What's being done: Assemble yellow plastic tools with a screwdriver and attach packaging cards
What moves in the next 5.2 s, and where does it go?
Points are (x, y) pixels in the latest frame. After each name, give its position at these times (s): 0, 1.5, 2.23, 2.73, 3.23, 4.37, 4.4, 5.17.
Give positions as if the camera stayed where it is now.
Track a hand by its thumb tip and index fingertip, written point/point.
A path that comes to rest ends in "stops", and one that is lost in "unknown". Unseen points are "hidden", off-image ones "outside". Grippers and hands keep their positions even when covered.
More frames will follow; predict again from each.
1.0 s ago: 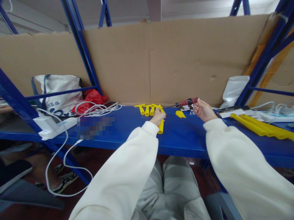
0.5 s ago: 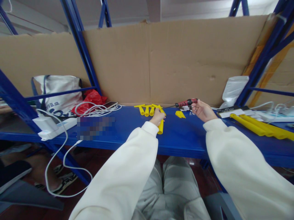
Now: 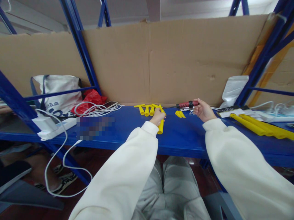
red and black screwdriver: (185, 105) (184, 104) (187, 109) (186, 112) (186, 118) (199, 117) stops
left hand: (165, 116)/(163, 109) (165, 116)/(163, 109) (165, 114)/(162, 106) (165, 116)/(165, 108) (166, 118)/(165, 112) (166, 114)/(169, 116) (166, 114)/(169, 116) (166, 112)/(170, 113)
right hand: (196, 96)/(195, 101) (194, 97)/(196, 101) (196, 97)/(202, 103) (195, 105)/(197, 108) (195, 112)/(195, 117) (199, 110)/(198, 110) (198, 109)/(197, 109) (185, 107)/(182, 108)

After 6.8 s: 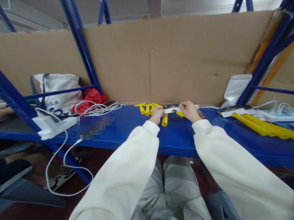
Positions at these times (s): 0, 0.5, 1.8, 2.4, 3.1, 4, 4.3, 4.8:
yellow plastic scraper: (165, 119) (165, 119) (165, 119) (165, 119) (165, 119) (170, 119) (168, 119) (160, 109)
black and white packaging card: (172, 109) (171, 108) (172, 106) (172, 104) (173, 104) (174, 99) stops
left hand: (165, 111)/(164, 106) (164, 111)/(165, 108) (174, 107)/(173, 107) (168, 110)/(168, 105) (168, 112)/(170, 108) (172, 117)/(168, 113) (171, 119)/(171, 117) (165, 110)/(163, 108)
right hand: (179, 105)/(178, 104) (177, 107)/(176, 106) (177, 110)/(174, 110) (177, 108)/(176, 103) (180, 105)/(179, 103) stops

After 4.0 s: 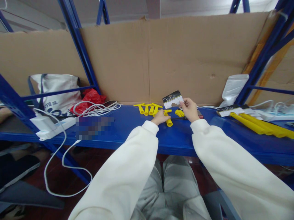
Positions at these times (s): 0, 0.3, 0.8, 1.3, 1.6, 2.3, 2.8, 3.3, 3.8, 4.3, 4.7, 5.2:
yellow plastic scraper: (168, 119) (166, 119) (159, 109) (154, 110) (154, 110) (153, 108) (156, 106) (157, 107) (170, 112) (175, 118) (177, 119) (180, 119)
black and white packaging card: (173, 100) (173, 100) (173, 100) (169, 103) (171, 105) (168, 103) (167, 103) (167, 104) (166, 107) (169, 104) (172, 101) (171, 104)
left hand: (170, 117)/(167, 113) (170, 119)/(169, 117) (163, 110)/(162, 108) (150, 105)/(151, 103) (150, 106)/(149, 103) (152, 104)/(152, 101) (158, 102)/(160, 99) (158, 102)/(159, 100) (166, 103)/(167, 102) (164, 103)/(166, 102) (160, 99)/(164, 101) (165, 109)/(164, 106)
right hand: (178, 100)/(180, 103) (177, 101)/(180, 103) (178, 100)/(180, 103) (176, 103)/(177, 104) (177, 101)/(179, 104) (176, 103)/(176, 104) (176, 104)/(176, 105) (174, 104)/(176, 105) (170, 109)/(175, 108) (173, 104)/(177, 106) (175, 102)/(180, 105) (175, 105)/(179, 103)

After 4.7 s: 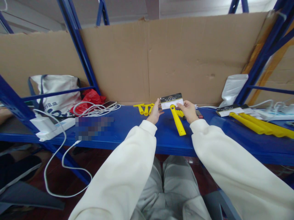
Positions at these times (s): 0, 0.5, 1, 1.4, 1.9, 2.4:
yellow plastic scraper: (176, 119) (180, 119) (178, 119) (179, 120) (179, 120) (185, 116)
black and white packaging card: (172, 101) (171, 104) (166, 107) (165, 107) (166, 107) (176, 99)
left hand: (160, 99)/(164, 102) (164, 109)/(164, 106) (163, 110)/(162, 106) (162, 109)/(162, 106) (160, 108)/(160, 105) (158, 106)/(159, 104)
right hand: (175, 102)/(179, 105) (175, 105)/(178, 103) (169, 114)/(171, 109) (170, 116)/(168, 113) (170, 115)/(165, 112) (177, 109)/(172, 107)

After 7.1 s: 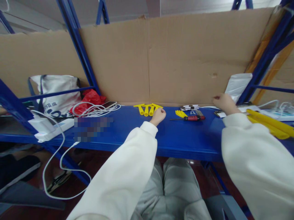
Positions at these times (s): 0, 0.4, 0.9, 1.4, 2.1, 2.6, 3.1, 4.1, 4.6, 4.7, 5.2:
yellow plastic scraper: (157, 108) (158, 108) (160, 110) (162, 112) (173, 114) (169, 115) (166, 115) stops
left hand: (163, 113)/(166, 113) (158, 116)/(158, 111) (159, 117)/(160, 114) (164, 114)/(161, 111) (171, 118)/(172, 113) (169, 116)/(169, 114) (170, 115)/(169, 113) (172, 117)/(170, 115) stops
right hand: (213, 100)/(211, 99) (187, 109)/(184, 109) (186, 111)/(183, 111) (186, 111)/(183, 110) (185, 108)/(184, 106) (179, 112)/(175, 109) (178, 115)/(170, 111) (201, 115)/(201, 117) (200, 116)/(203, 115) (200, 115)/(203, 115) (195, 108)/(199, 112)

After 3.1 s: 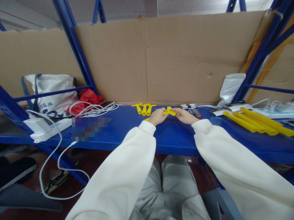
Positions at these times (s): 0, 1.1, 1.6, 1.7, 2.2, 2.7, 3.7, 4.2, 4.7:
metal scraper blade: hidden (196, 112) (196, 112) (196, 112) (194, 109) (172, 110) stops
right hand: (175, 114)/(167, 110) (197, 114)/(198, 115) (196, 114)/(200, 114) (197, 114)/(199, 113) (192, 107)/(195, 110) (176, 112)/(179, 113) (172, 114)/(178, 115) stops

